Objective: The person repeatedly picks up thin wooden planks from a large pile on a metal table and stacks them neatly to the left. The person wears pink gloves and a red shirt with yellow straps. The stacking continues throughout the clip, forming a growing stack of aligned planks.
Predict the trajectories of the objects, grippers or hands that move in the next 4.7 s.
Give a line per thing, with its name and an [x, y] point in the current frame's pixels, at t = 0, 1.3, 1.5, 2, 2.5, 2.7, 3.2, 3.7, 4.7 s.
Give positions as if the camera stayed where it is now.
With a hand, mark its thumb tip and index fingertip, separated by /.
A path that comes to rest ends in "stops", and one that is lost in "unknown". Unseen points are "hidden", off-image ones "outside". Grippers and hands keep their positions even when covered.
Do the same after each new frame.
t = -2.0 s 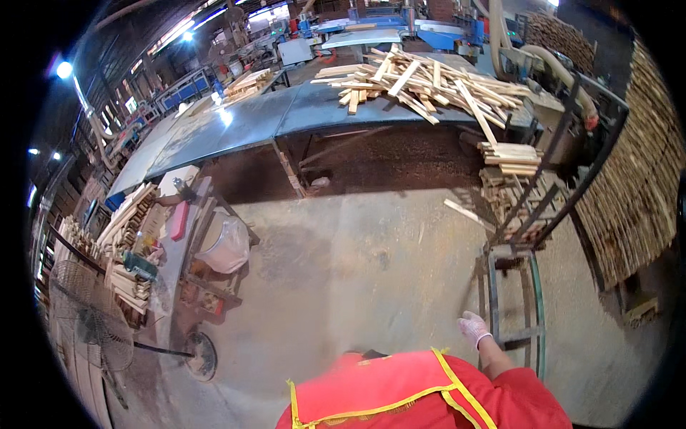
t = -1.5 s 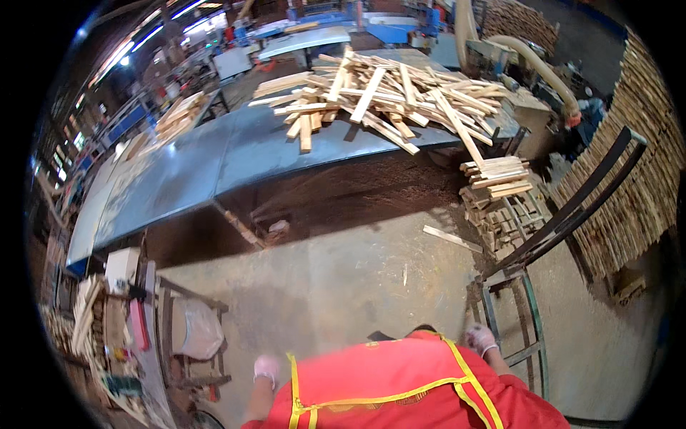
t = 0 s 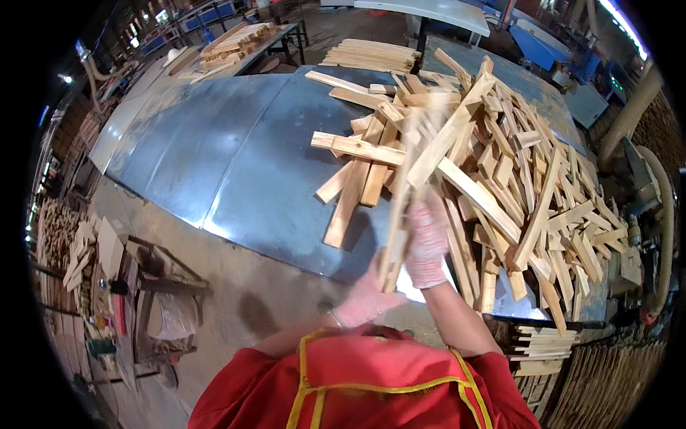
pair of thin wooden planks: [407, 193] [229, 159] [220, 162] [207, 163] [199, 150] [199, 150] [199, 150] [199, 150] hidden
long wooden plank: [450, 131] [364, 135] [279, 139] [216, 167] [198, 168] [198, 168] [198, 168] [198, 168] hidden
pale wooden planks: [359, 149] [359, 149] [359, 149] [359, 149] [359, 149] [380, 157] [278, 165] [182, 169] [183, 172]
pale wooden plank: hidden hidden hidden [435, 165] [462, 184] [465, 195] [417, 192] [322, 168] [264, 154]
left hand: [403, 294]/[386, 251] [226, 194]/[221, 195] [221, 193]/[218, 191] [218, 184]/[211, 168] [258, 156]/[264, 131] [357, 175]/[380, 147] [249, 172]/[264, 155] [177, 204]/[177, 190] [234, 200]/[230, 178]
right hand: [416, 203]/[420, 189] [362, 151]/[376, 147] [267, 187]/[273, 187] [229, 194]/[243, 189] [477, 232]/[507, 210] [479, 241]/[504, 209] [430, 224]/[443, 203] [320, 187]/[336, 156] [289, 208]/[304, 191]

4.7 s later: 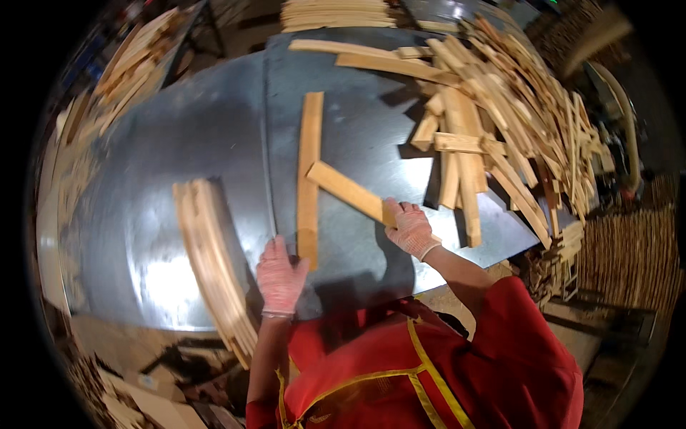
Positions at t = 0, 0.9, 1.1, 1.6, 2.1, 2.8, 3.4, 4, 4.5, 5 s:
pair of long wooden planks: hidden [332, 113] [297, 221] [236, 259] hidden hidden hidden hidden hidden hidden
long wooden plank: hidden hidden hidden hidden [333, 159] [257, 256] hidden hidden hidden hidden
thin wooden plank: hidden hidden hidden hidden [460, 164] [483, 165] [242, 253] [238, 244] hidden hidden
wide wooden plank: hidden hidden hidden hidden hidden [446, 159] [446, 159] [451, 160] [357, 210] [239, 236]
pale wooden plank: hidden hidden hidden hidden hidden hidden hidden [486, 102] [477, 89] [410, 141]
left hand: [305, 261]/[277, 237] [242, 305]/[216, 298] [215, 301]/[204, 303] [198, 314]/[203, 308] [329, 213]/[328, 202] [410, 246]/[394, 229] [273, 304]/[252, 290] [283, 291]/[257, 265] [371, 227]/[351, 209] [250, 262]/[234, 241]
right hand: [389, 232]/[392, 204] [329, 123]/[321, 84] [263, 173]/[270, 172] [285, 276]/[279, 251] [457, 234]/[464, 217] [507, 217]/[503, 205] [449, 228]/[476, 205] [432, 182]/[460, 164] [489, 135]/[502, 121] [435, 216]/[439, 188]

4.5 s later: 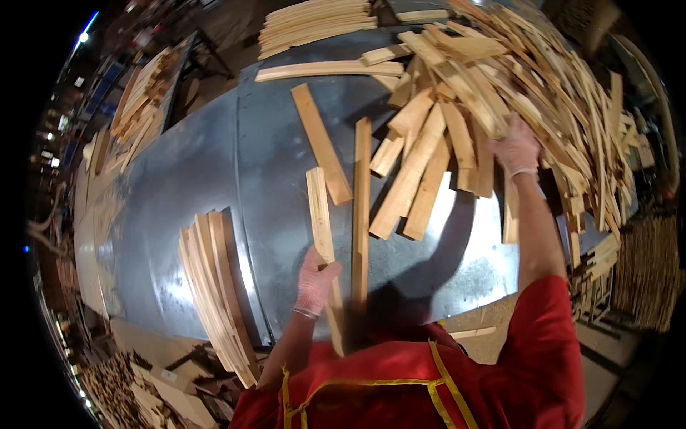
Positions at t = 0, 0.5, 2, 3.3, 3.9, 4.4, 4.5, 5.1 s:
wide wooden plank: [325, 247] [227, 268] hidden hidden hidden hidden hidden hidden
brown wooden plank: [361, 214] [361, 214] [364, 195] [219, 277] hidden hidden hidden hidden
pale wooden plank: [463, 88] [365, 176] hidden hidden hidden hidden hidden hidden
bunch of wooden planks: [413, 172] [413, 172] [413, 172] [413, 172] [411, 185] [383, 229] [373, 233] [313, 232]
left hand: [340, 264]/[324, 244] [240, 289]/[224, 272] [374, 263]/[357, 250] [251, 302]/[229, 284] [418, 189]/[395, 175] [358, 311]/[352, 279] [342, 333]/[334, 301] [313, 328]/[281, 305]
right hand: [488, 146]/[505, 125] [408, 255]/[416, 220] [458, 111]/[491, 91] [349, 260]/[355, 240] [484, 151]/[497, 148] [412, 245]/[418, 222] [383, 270]/[389, 243] [309, 296]/[315, 278]

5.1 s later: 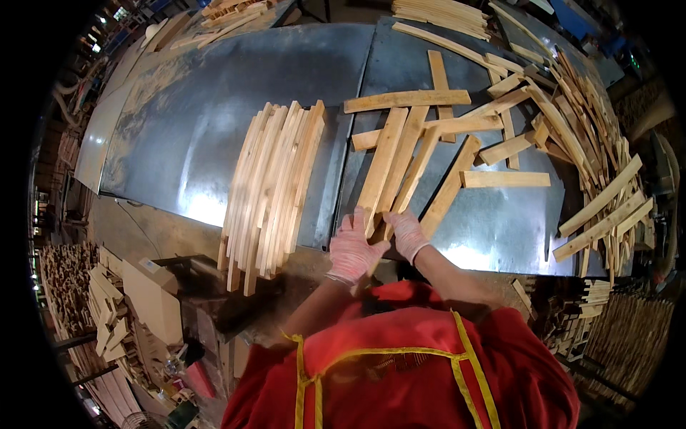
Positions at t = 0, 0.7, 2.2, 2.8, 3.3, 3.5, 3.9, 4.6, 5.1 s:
bunch of wooden planks: [394, 166] [392, 191] [392, 191] [391, 174] [352, 167] [345, 193] hidden hidden hidden
short wooden planks: [407, 100] [382, 95] [390, 133] [405, 121] [373, 167] [355, 182] [354, 178] [350, 174] hidden
stack of aligned planks: [270, 188] [270, 188] [270, 188] [270, 188] [270, 188] [270, 188] [269, 197] [271, 186] [274, 157]
left hand: [382, 242]/[355, 211] [310, 230]/[292, 205] [323, 222]/[311, 201] [366, 235]/[362, 209] [342, 234]/[334, 220] [273, 266]/[263, 261] [259, 287]/[252, 289] [230, 208]/[222, 209] [244, 204]/[228, 199]
right hand: [385, 212]/[391, 201] [419, 104]/[409, 84] [366, 161]/[355, 141] [428, 129]/[418, 101] [367, 173]/[377, 166] [342, 179]/[357, 170] [338, 189]/[357, 172] [326, 198]/[360, 175] [315, 200]/[346, 180]

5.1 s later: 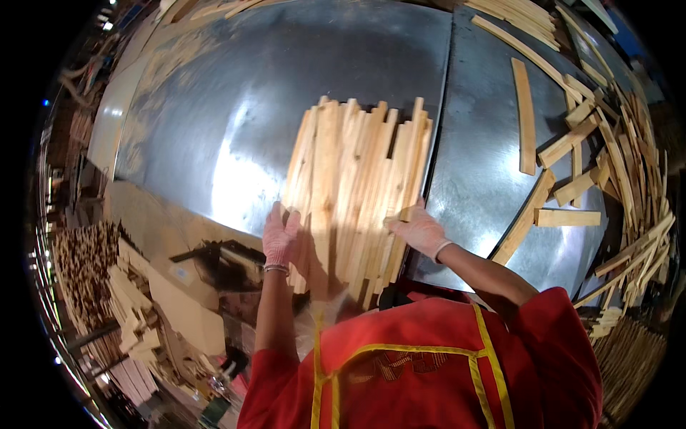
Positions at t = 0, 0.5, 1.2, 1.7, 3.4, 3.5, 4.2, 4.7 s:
short brown wooden plank: [524, 116] [524, 116] [524, 116] [524, 116] [463, 103] [462, 104] [457, 180] [350, 203]
long brown wooden plank: [523, 218] [523, 218] [523, 218] [523, 218] [523, 218] [523, 218] [523, 218] [415, 171]
stack of aligned planks: [356, 193] [277, 173] stops
long thin wooden plank: hidden [608, 286] [608, 286] [608, 286] [606, 295] [604, 294] [506, 219] [403, 140]
left hand: [294, 216]/[272, 206] [249, 214]/[230, 198] [563, 77]/[557, 84] [530, 160]/[532, 135] [440, 155]/[434, 129] [440, 152]/[434, 128] [429, 239]/[418, 206] [351, 236]/[344, 211]
right hand: [385, 224]/[415, 197] [311, 206]/[330, 182] [569, 216]/[576, 226] [564, 173]/[579, 177] [601, 281]/[607, 292] [596, 286]/[600, 295] [506, 201]/[500, 201] [431, 161]/[423, 123]

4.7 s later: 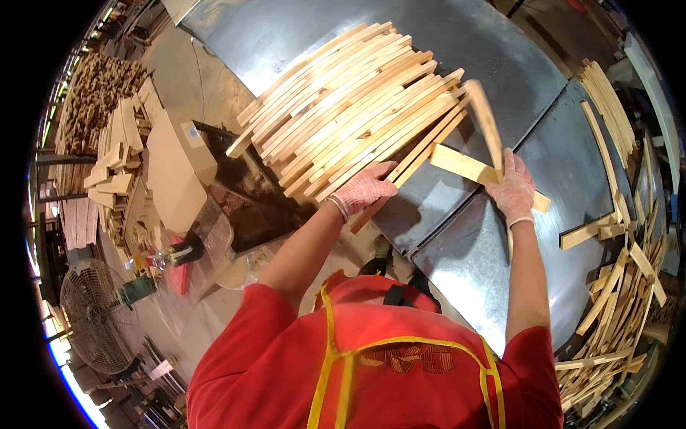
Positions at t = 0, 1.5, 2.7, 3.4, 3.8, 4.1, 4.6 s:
bundle of crossed wooden planks: hidden [593, 376] [594, 331] [542, 251] [539, 250] [523, 243] [537, 244]
left hand: [395, 192]/[396, 168] [557, 323]/[576, 299] [577, 313]/[569, 317] [540, 237]/[543, 204] [525, 257]/[523, 237] [495, 250]/[503, 225] [396, 185]/[406, 151]
right hand: [495, 178]/[511, 144] [580, 412]/[574, 409] [578, 348]/[576, 330] [555, 246]/[553, 245] [527, 247]/[518, 229] [540, 265]/[558, 251] [497, 296]/[512, 292]

